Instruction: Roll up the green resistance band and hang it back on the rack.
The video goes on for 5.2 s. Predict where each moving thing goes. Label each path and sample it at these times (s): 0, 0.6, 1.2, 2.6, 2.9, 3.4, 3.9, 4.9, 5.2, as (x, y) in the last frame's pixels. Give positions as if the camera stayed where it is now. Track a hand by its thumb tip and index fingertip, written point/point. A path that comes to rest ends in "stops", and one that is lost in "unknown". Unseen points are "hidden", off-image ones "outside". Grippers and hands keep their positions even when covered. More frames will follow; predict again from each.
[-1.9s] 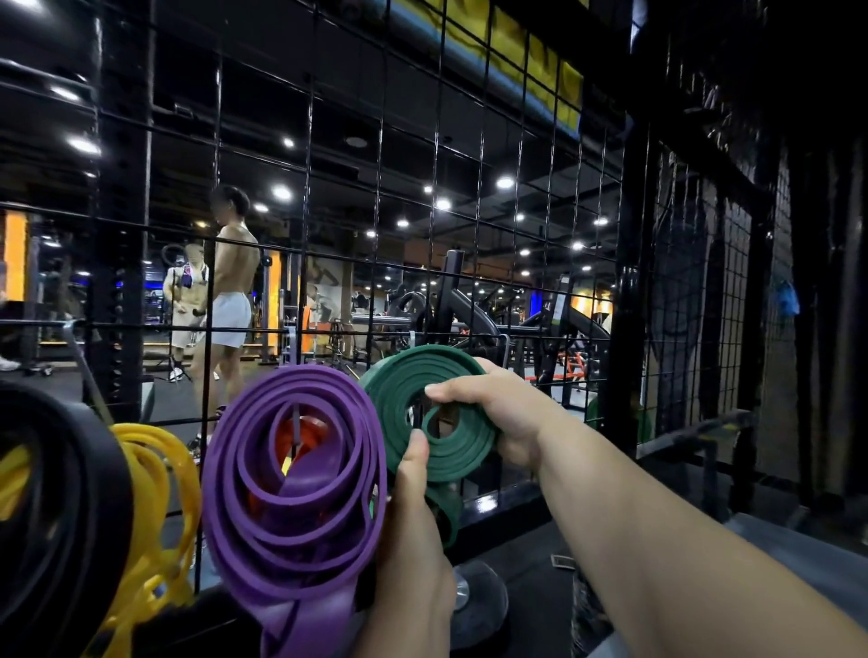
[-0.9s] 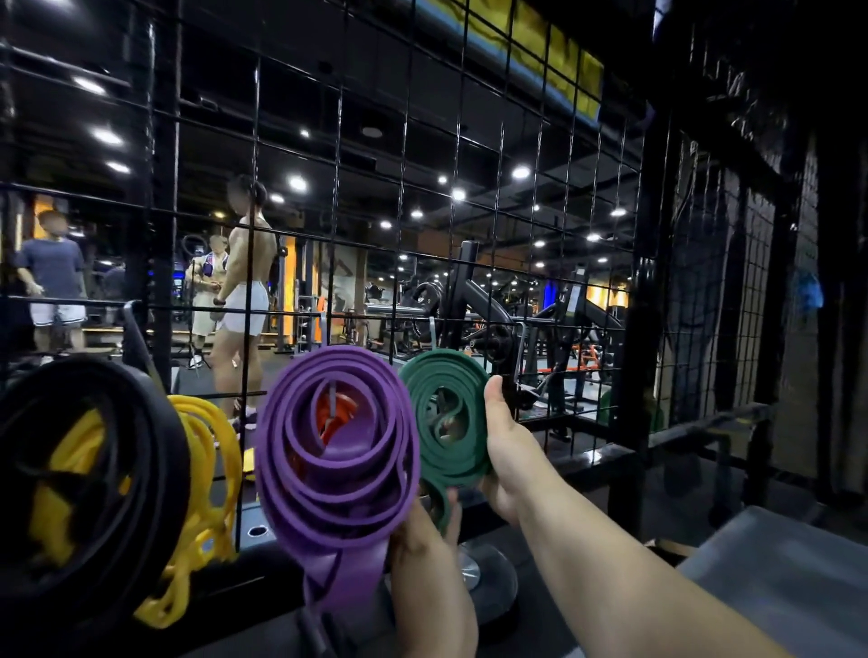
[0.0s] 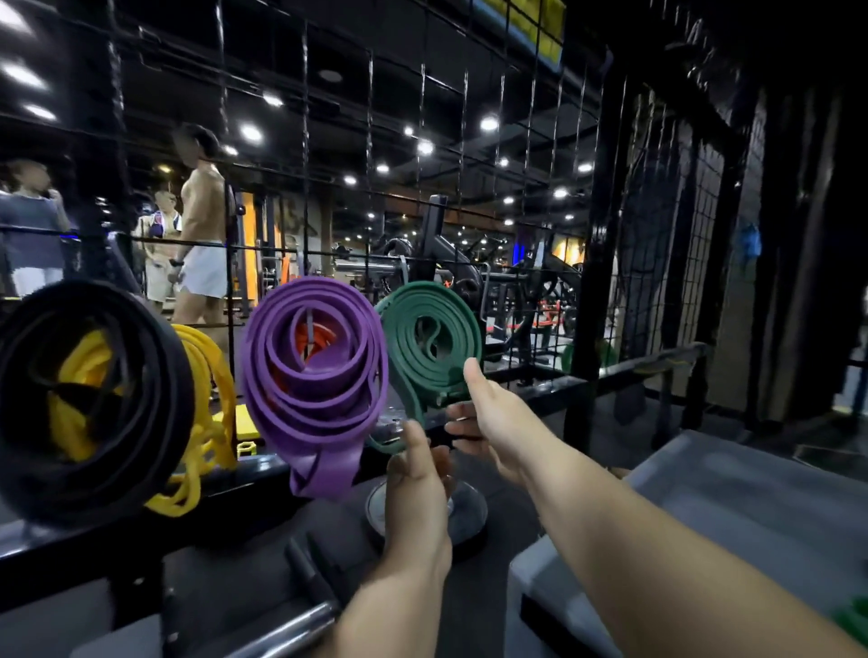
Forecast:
bright green resistance band: (854, 620) (854, 620) outside outside outside outside outside outside outside
left hand: (408, 419)/(440, 437) (613, 465)/(636, 503) outside/(853, 627) outside outside outside outside outside outside
right hand: (467, 359)/(448, 389) (658, 456)/(627, 479) outside outside outside outside outside outside outside

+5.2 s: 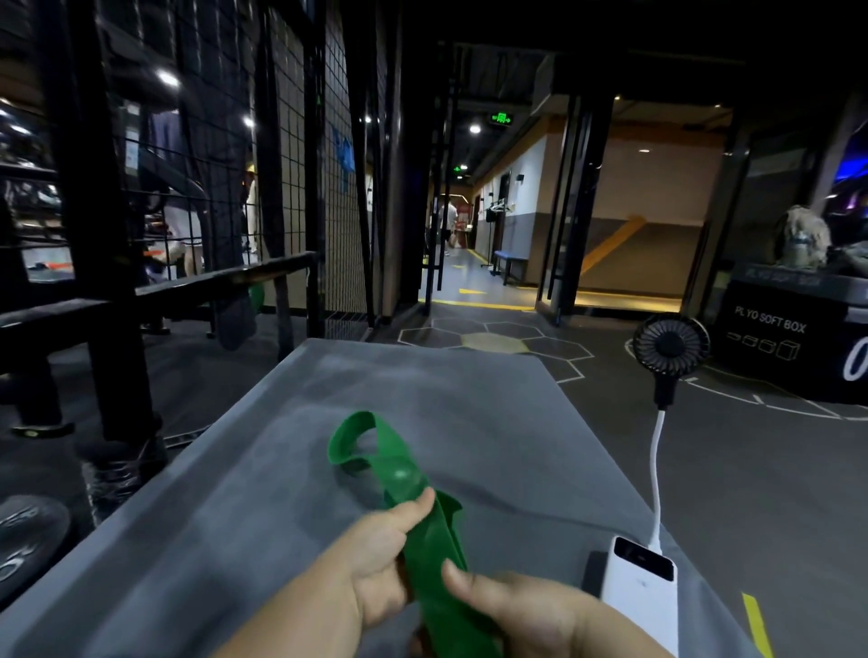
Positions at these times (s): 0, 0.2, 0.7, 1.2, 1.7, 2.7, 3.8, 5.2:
bright green resistance band: (425, 529) (433, 524) (457, 538) (438, 554) (471, 570) (460, 479) (516, 474) (418, 529)
left hand: (445, 498)/(470, 529) (467, 545)/(458, 516) (447, 506)/(441, 562) (466, 515)/(463, 500) (482, 531)/(467, 566) (343, 459)/(339, 445) (373, 503)/(372, 486) (304, 398)/(305, 362)
right hand: (426, 561)/(412, 575) (470, 489)/(427, 566) (466, 526)/(441, 547) (461, 494)/(434, 575) (455, 538)/(452, 521) (501, 557)/(463, 511) (548, 493)/(522, 485) (454, 655)/(422, 579)

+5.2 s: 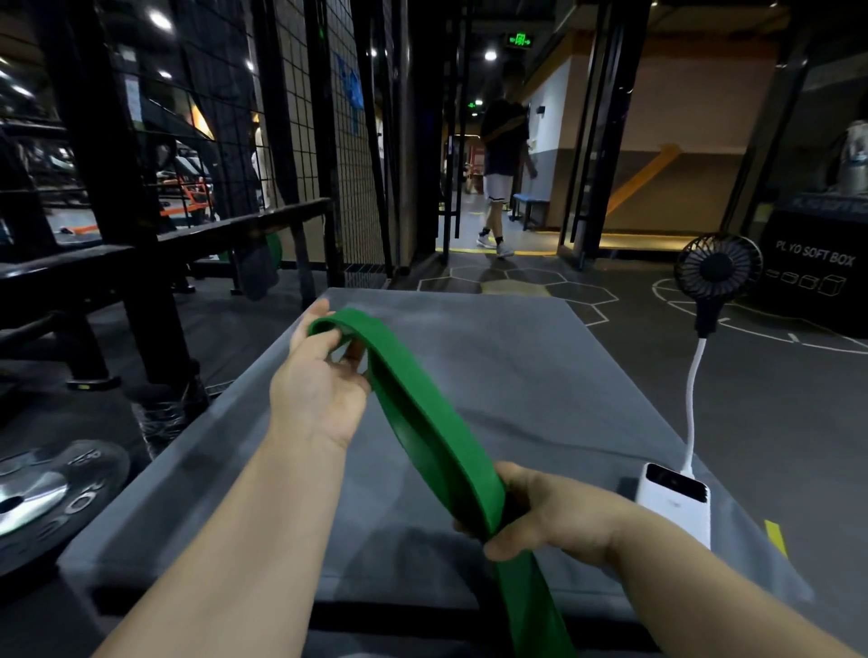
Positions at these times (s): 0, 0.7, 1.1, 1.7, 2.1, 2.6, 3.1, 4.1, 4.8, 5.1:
bright green resistance band: (454, 454) (460, 451) (465, 432) (531, 436) (493, 437) (500, 486) (495, 463) (503, 466) (522, 490) (519, 491)
left hand: (334, 334)/(332, 297) (408, 355)/(417, 340) (412, 342)/(417, 323) (532, 454)/(542, 471) (481, 418)/(472, 430) (488, 415)/(511, 482) (510, 443)/(495, 432) (500, 474)/(520, 462) (525, 489)/(519, 464) (518, 482)/(510, 466)
right hand: (494, 563)/(459, 500) (457, 482)/(443, 465) (452, 448)/(443, 458) (533, 403)/(529, 371) (561, 399)/(558, 357) (545, 419)/(558, 427) (525, 410)/(524, 385) (500, 437)/(505, 440) (515, 458)/(518, 460) (530, 478)/(535, 463)

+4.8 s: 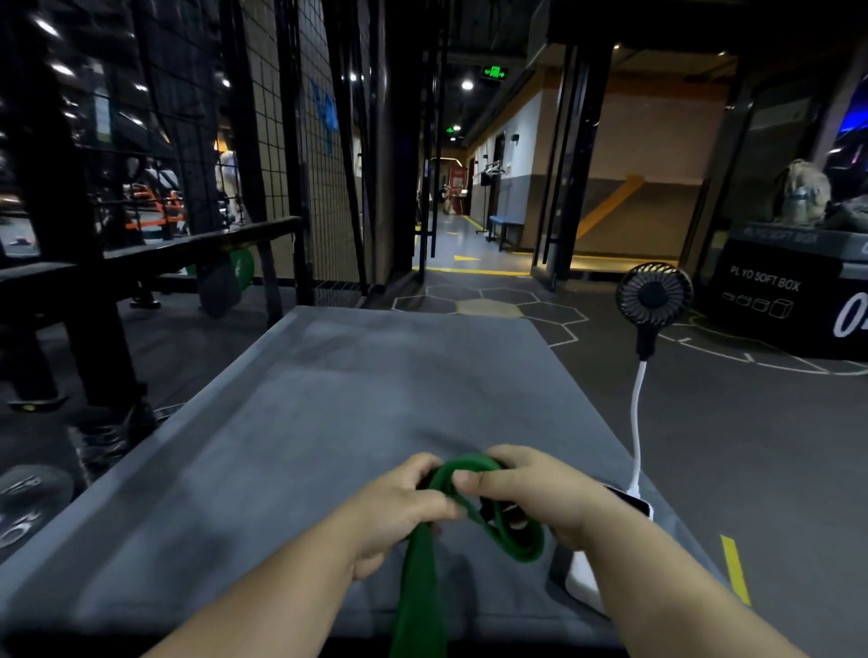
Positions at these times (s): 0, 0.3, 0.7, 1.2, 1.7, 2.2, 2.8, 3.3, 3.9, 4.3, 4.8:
bright green resistance band: (461, 516) (459, 516) (467, 517) (436, 483) (442, 442) (451, 477) (445, 503) (476, 456) (457, 468) (466, 486) (465, 486)
left hand: (462, 515)/(462, 488) (460, 508)/(453, 492) (465, 502)/(453, 492) (421, 430)/(413, 446) (455, 451)/(445, 467) (460, 478)/(454, 476) (434, 438)/(433, 440) (477, 437)/(471, 480) (463, 445)/(463, 436) (481, 466)/(480, 451) (480, 436)/(460, 456)
right hand: (450, 484)/(461, 485) (466, 504)/(476, 488) (471, 521)/(473, 484) (451, 498)/(460, 473) (484, 421)/(470, 429) (473, 437)/(465, 442) (453, 515)/(445, 492) (497, 406)/(475, 425) (470, 491)/(445, 468) (461, 525)/(457, 507) (450, 503)/(434, 482)

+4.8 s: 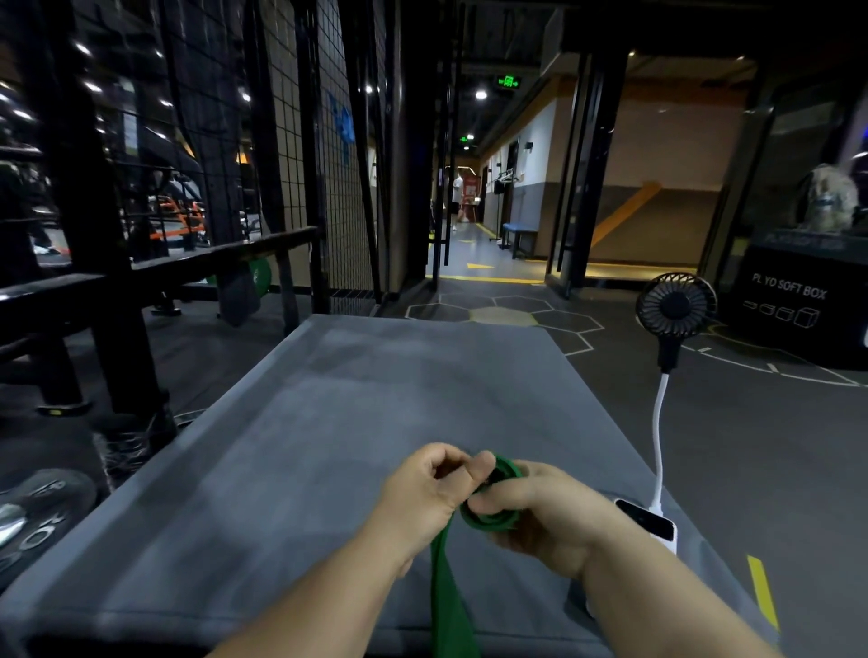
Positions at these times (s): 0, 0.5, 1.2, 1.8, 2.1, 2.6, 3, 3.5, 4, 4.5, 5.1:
bright green resistance band: (486, 498) (486, 472) (474, 498) (469, 470) (474, 497) (475, 469) (484, 490) (503, 442) (481, 452) (485, 483) (479, 469)
left hand: (501, 447)/(480, 467) (496, 461)/(486, 460) (492, 473)/(469, 440) (468, 440)/(473, 432) (482, 461)/(467, 440) (472, 442)/(446, 425) (468, 426)/(462, 438) (492, 433)/(484, 423) (469, 428)/(457, 424) (478, 428)/(478, 427) (471, 434)/(472, 430)
right hand: (470, 515)/(454, 493) (476, 432)/(471, 445) (465, 457)/(483, 485) (493, 417)/(481, 434) (476, 427)/(478, 479) (511, 417)/(465, 455) (478, 426)/(481, 467) (557, 396)/(511, 418) (518, 416)/(470, 433) (489, 413)/(482, 445) (497, 410)/(476, 426)

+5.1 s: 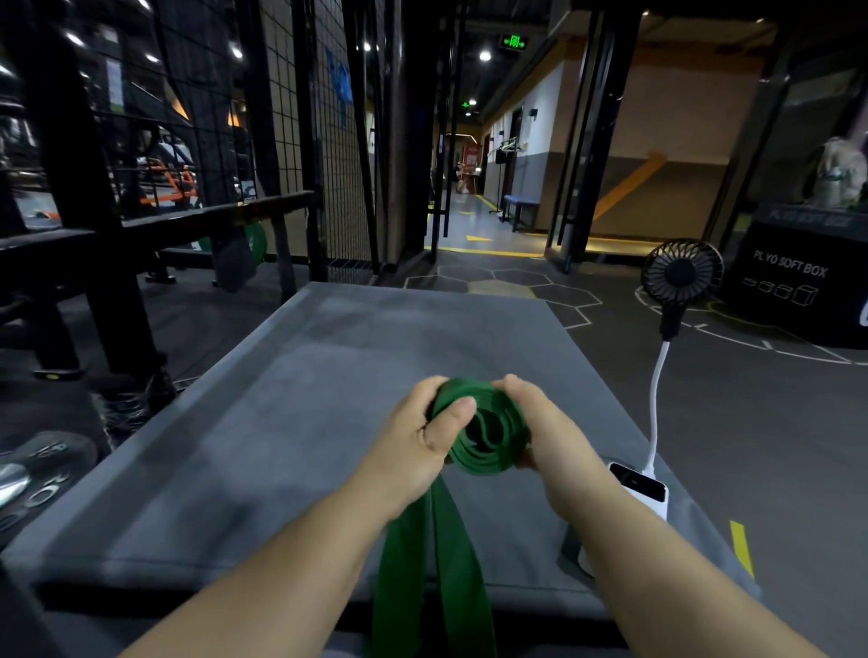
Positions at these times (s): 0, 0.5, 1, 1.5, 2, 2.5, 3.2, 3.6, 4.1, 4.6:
bright green resistance band: (479, 431) (482, 427) (473, 408) (491, 410) (477, 432) (478, 398) (505, 394) (489, 426) (496, 413) (481, 424)
left hand: (472, 397)/(473, 394) (482, 380)/(475, 393) (469, 376)/(462, 373) (493, 397)/(473, 386) (483, 398)/(473, 386) (473, 380)/(464, 382) (500, 396)/(480, 395) (480, 393)/(476, 390) (465, 361)/(461, 391) (491, 380)/(469, 379)
right hand: (498, 373)/(477, 390) (515, 374)/(481, 397) (512, 364)/(495, 359) (541, 361)/(492, 379) (474, 376)/(470, 399) (522, 360)/(483, 372) (562, 357)/(505, 373) (491, 371)/(476, 386) (541, 356)/(494, 372) (508, 361)/(469, 386)

